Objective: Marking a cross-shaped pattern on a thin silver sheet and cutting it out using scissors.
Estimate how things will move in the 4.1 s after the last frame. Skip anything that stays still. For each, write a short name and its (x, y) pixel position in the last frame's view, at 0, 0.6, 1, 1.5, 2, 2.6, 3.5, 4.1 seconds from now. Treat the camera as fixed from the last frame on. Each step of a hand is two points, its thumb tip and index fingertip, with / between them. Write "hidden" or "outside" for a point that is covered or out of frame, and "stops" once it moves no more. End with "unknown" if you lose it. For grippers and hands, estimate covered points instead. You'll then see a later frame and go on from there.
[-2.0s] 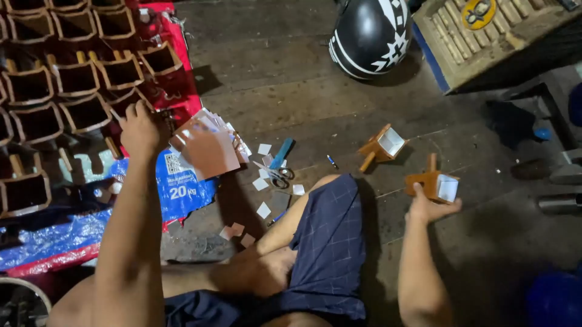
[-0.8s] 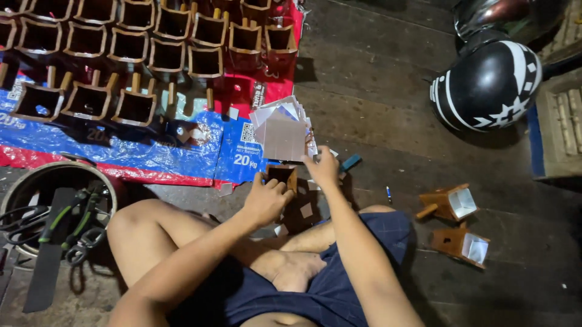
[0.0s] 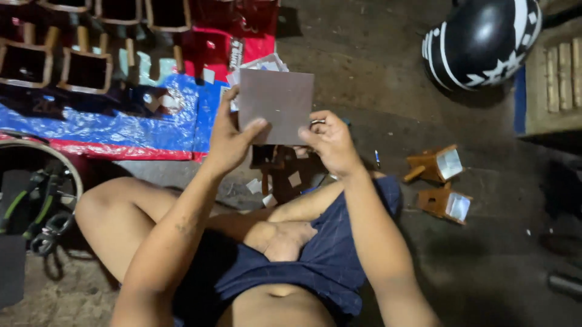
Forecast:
thin square silver sheet: (276, 107) (255, 145) (258, 164) (267, 169) stops
left hand: (264, 123)/(238, 84) (248, 146)/(226, 111) (244, 148)/(238, 135) (255, 152)/(247, 145) (251, 149)/(248, 141) (253, 151)/(254, 145) stops
right hand: (302, 133)/(310, 118) (300, 187)/(301, 185) (304, 156)/(305, 151) (284, 149)/(289, 145) (288, 151)/(292, 148) (287, 152)/(290, 146) (298, 147)/(308, 132) (289, 153)/(293, 143)

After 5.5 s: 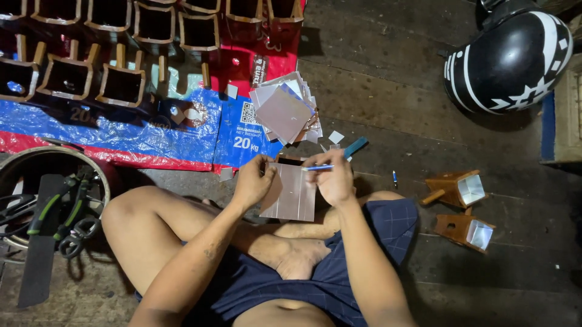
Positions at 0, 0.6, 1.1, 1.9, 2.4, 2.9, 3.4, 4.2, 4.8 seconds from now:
blue and black pen: (318, 168) (297, 168) (297, 169) (297, 169) (312, 168) (311, 172) (311, 171) (324, 174) (324, 173)
right hand: (340, 149)/(321, 162) (285, 168)/(290, 165) (284, 170)/(290, 168) (283, 171)/(287, 170) (297, 166)/(303, 163) (298, 171)/(302, 169) (300, 171)/(304, 170) (311, 172)/(316, 171) (311, 172)/(315, 171)

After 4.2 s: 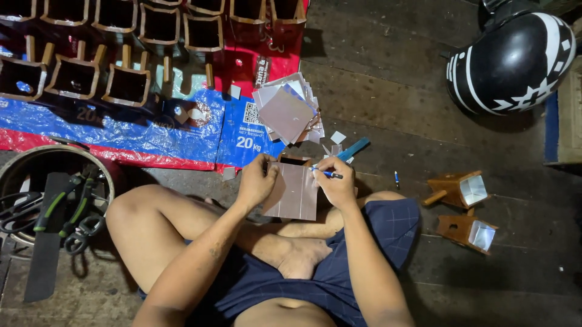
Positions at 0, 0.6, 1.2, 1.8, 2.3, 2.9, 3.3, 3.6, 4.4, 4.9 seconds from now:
unlined wooden feeder box: (293, 161) (293, 161) (293, 161) (293, 161) (293, 161) (293, 161) (282, 178) (284, 170) (296, 165) (298, 165)
thin square silver sheet: (291, 192) (290, 191) (291, 191) (290, 191) (294, 188) (313, 185) (320, 190) (317, 189) (295, 195) (297, 196)
blue and black pen: (326, 174) (326, 173) (326, 172) (328, 172) (356, 189) (352, 211) (365, 208) (360, 198) (336, 188) (337, 187)
left hand: (276, 169)/(276, 163) (275, 169)/(276, 163) (275, 169)/(275, 163) (275, 168)/(275, 163) (273, 166)/(275, 158) (270, 156)/(276, 152) (280, 166)/(283, 158) (277, 173)/(274, 167) (279, 182)/(276, 165) (279, 179)/(279, 167)
right hand: (314, 171)/(319, 170) (314, 172)/(318, 171) (314, 171)/(319, 169) (315, 171)/(319, 169) (341, 176)/(339, 171) (327, 196)/(333, 193) (342, 188)/(342, 183) (343, 178)/(339, 177) (308, 183)/(315, 171) (312, 180)/(314, 171)

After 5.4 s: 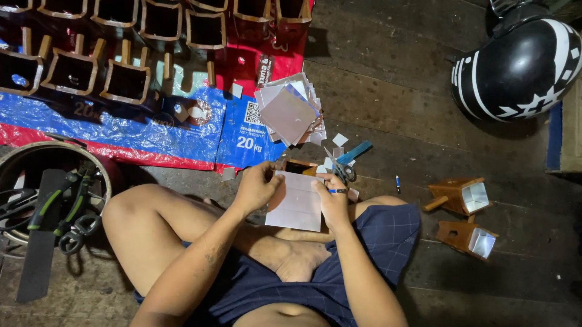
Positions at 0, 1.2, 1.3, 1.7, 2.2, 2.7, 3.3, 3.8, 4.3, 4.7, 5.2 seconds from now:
blue and black pen: (336, 191) (336, 189) (336, 188) (337, 187) (337, 187) (336, 187) (347, 190) (306, 175) stops
right hand: (313, 182)/(314, 175) (314, 178)/(315, 173) (314, 177)/(315, 173) (314, 175)/(314, 173) (313, 176)/(314, 174) (312, 176)/(313, 174) (344, 175)/(342, 169) (293, 175)/(296, 171) stops

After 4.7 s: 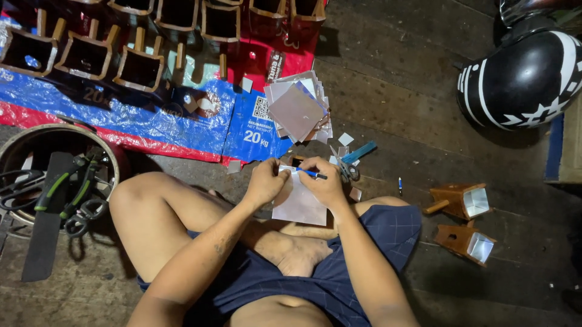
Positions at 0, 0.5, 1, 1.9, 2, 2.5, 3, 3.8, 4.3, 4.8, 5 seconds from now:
thin square silver sheet: (300, 195) (300, 195) (301, 196) (301, 195) (301, 196) (301, 196) (301, 195) (301, 194) (303, 196) (320, 183) (327, 184)
blue and black pen: (311, 173) (310, 172) (311, 173) (335, 180) (335, 181) (338, 181) (339, 180) (337, 180) (357, 181) (353, 223) (365, 219)
left hand: (288, 174)/(283, 172) (288, 174)/(283, 172) (289, 173)/(283, 172) (289, 174)/(283, 173) (289, 174)/(284, 172) (288, 173)/(284, 172) (288, 173)/(284, 173) (288, 172)/(285, 171) (288, 175)/(284, 173) (294, 168)/(290, 163) (296, 170)/(292, 161)
right hand: (298, 172)/(303, 170) (297, 173)/(302, 170) (297, 175)/(302, 172) (321, 178)/(326, 177) (321, 180)/(327, 178) (324, 179)/(328, 178) (323, 178)/(327, 177) (322, 181)/(327, 179) (339, 172)/(344, 171) (332, 205)/(333, 200) (343, 198)/(346, 189)

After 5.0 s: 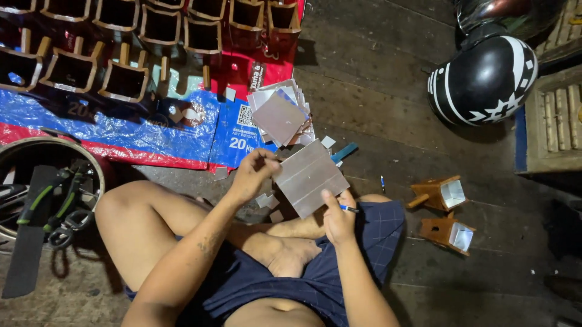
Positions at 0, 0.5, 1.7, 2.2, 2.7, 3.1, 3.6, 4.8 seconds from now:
unlined wooden feeder box: (284, 166) (282, 170) (294, 156) stops
thin square silver sheet: (310, 178) (309, 188) (290, 185) stops
blue and black pen: (347, 209) (351, 207) (330, 183) (330, 179) (331, 177) (331, 177) (331, 176) (337, 178)
right hand: (325, 190)/(328, 182) (329, 191)/(328, 183) (306, 178)/(314, 162) (306, 173)/(309, 164) (309, 170)/(311, 164) (309, 170)/(310, 163) (310, 169)/(310, 162) (319, 167)/(321, 159)

